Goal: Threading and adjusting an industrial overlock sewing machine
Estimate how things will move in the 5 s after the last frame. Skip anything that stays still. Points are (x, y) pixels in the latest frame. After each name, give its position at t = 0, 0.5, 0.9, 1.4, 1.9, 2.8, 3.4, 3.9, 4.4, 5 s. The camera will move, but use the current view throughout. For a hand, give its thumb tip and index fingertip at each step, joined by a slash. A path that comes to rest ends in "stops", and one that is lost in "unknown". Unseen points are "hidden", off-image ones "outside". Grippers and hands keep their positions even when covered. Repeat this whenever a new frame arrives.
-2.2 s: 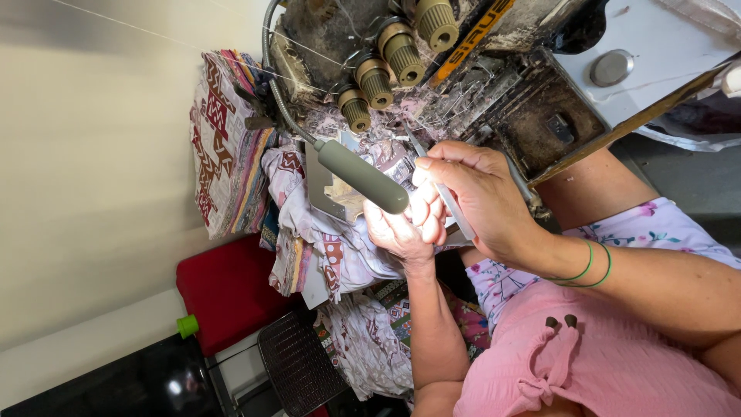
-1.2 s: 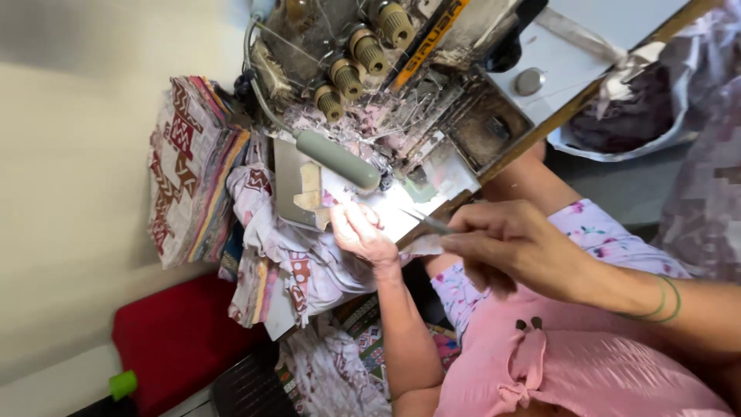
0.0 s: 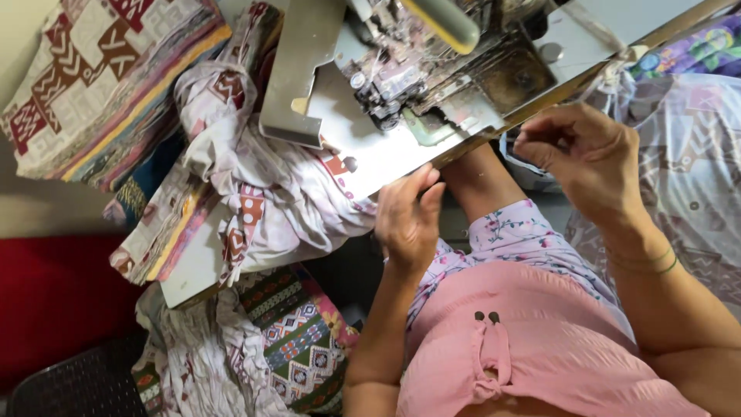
metal tweezers: (505, 132) (498, 71) (493, 20) (485, 10) (481, 13) (483, 13) (485, 10) (476, 17) stops
left hand: (437, 189)/(429, 172) (356, 157)/(370, 157) (378, 122)/(379, 152) stops
right hand: (513, 146)/(526, 129) (533, 104)/(538, 102) (515, 16)/(517, 16) (502, 5)/(508, 6) (501, 6)/(505, 9) (504, 6)/(507, 11) (505, 5)/(507, 11) (495, 11)/(500, 14) stops

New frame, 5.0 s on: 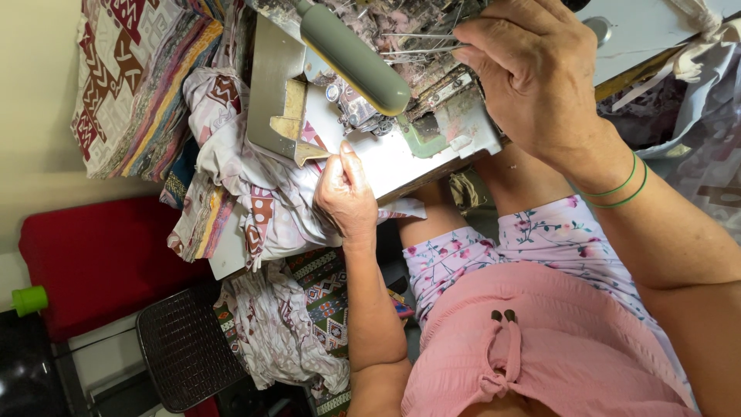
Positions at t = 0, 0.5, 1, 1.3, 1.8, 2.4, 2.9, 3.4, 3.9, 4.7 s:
metal tweezers: (428, 43) (430, 44) (452, 27) (444, 26) (444, 25) (444, 27) (443, 27) (445, 26) (447, 28) (494, 69)
left hand: (345, 149)/(352, 180) (346, 149)/(352, 178) (348, 148)/(354, 178) (352, 144)/(359, 177) (354, 142)/(360, 176) (354, 142)/(360, 175) (354, 142)/(360, 176) (355, 142)/(361, 175) (355, 143)/(361, 177) (377, 138)/(374, 137)
right hand: (457, 33)/(462, 34) (457, 30)/(462, 35) (485, 17)/(484, 20) outside/(495, 42) (485, 2)/(492, 36) (491, 0)/(486, 32) (482, 6)/(488, 35) (491, 0)/(493, 39) outside/(494, 40) (530, 66)/(519, 57)

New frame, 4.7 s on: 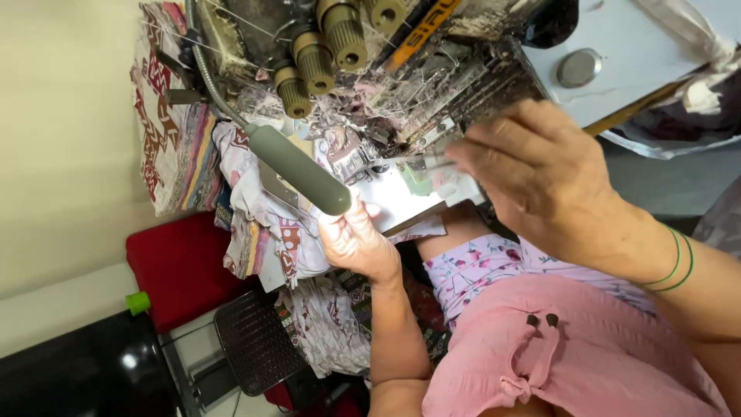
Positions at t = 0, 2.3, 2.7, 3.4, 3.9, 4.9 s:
metal tweezers: (423, 162) hidden hidden (387, 163) (381, 155) (410, 279)
left hand: (351, 201)/(350, 198) (368, 179)/(379, 214) (366, 179)/(374, 219) (365, 188)/(376, 221) (367, 187)/(378, 218) (353, 228)/(366, 222)

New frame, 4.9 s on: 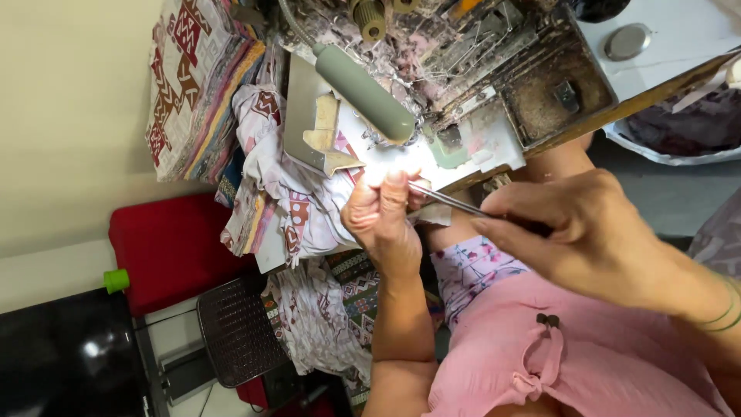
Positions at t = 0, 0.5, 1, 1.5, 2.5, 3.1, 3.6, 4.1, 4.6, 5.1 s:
metal tweezers: (469, 208) (461, 113) (451, 103) (451, 101) (449, 109) (449, 110) (449, 110) (464, 213) (369, 211) hidden
left hand: (398, 173)/(410, 171) (359, 171)/(388, 176) (366, 170)/(393, 177) (368, 166)/(396, 177) (370, 166)/(399, 176) (371, 164)/(400, 178) (371, 165)/(399, 177) (389, 173)/(397, 173) (326, 201)/(358, 200) (351, 186)/(382, 189)
right hand: (477, 229)/(494, 247) (458, 125)/(471, 147) (451, 114)/(463, 138) (452, 114)/(465, 141) (454, 123)/(469, 152) (454, 123)/(470, 152) (454, 126)/(470, 154) (473, 233)/(479, 242) (453, 124)/(457, 135) (434, 114)/(455, 137)

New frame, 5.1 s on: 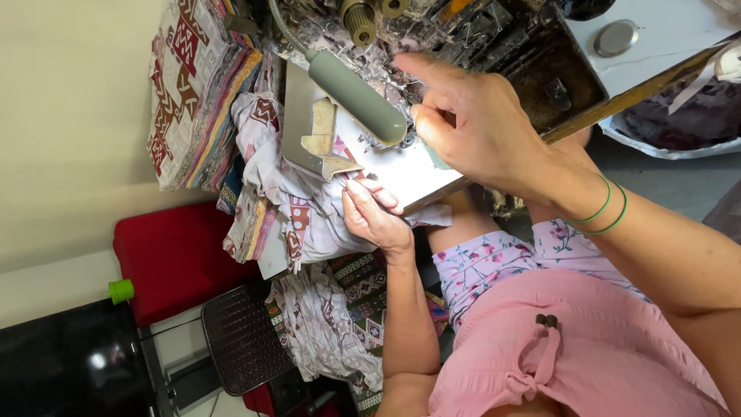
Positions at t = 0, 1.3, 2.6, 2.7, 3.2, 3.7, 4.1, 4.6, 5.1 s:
metal tweezers: hidden hidden (436, 107) (437, 110) (438, 139) (445, 192) (453, 200) (453, 197) (447, 155)
left hand: (349, 187)/(380, 190) (369, 198)/(388, 200) (347, 158)/(342, 163) (349, 153)/(336, 147) (378, 131)/(374, 138) (373, 149)/(388, 148) (390, 147)/(412, 140) (377, 144)/(407, 140) (345, 187)/(366, 188)
right hand: (428, 112)/(450, 134) (445, 183)/(450, 185) (450, 112)/(477, 141) (473, 119)/(487, 155) (465, 139)/(495, 186) (453, 211)/(461, 233) (436, 195)/(447, 218) (430, 183)/(441, 208) (421, 134)/(429, 147)

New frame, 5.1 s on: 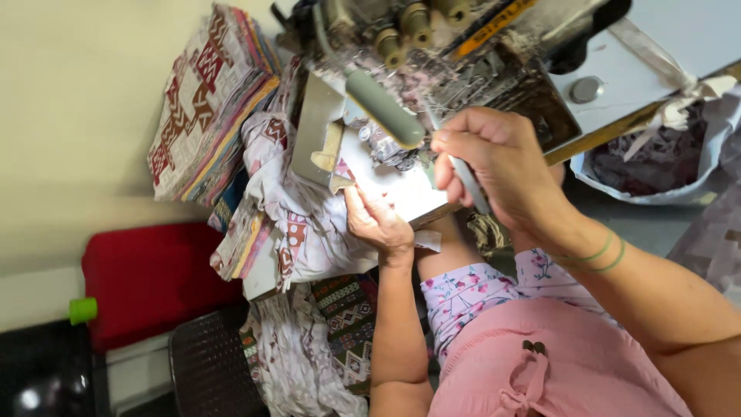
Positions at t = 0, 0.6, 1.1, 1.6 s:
metal tweezers: (456, 162) (447, 145) (438, 148) (438, 147)
left hand: (359, 192)/(376, 196) (370, 172)/(393, 189) stops
right hand: (436, 143)/(441, 155) (448, 129)/(443, 143) (440, 132)/(436, 143) (440, 131)/(437, 140)

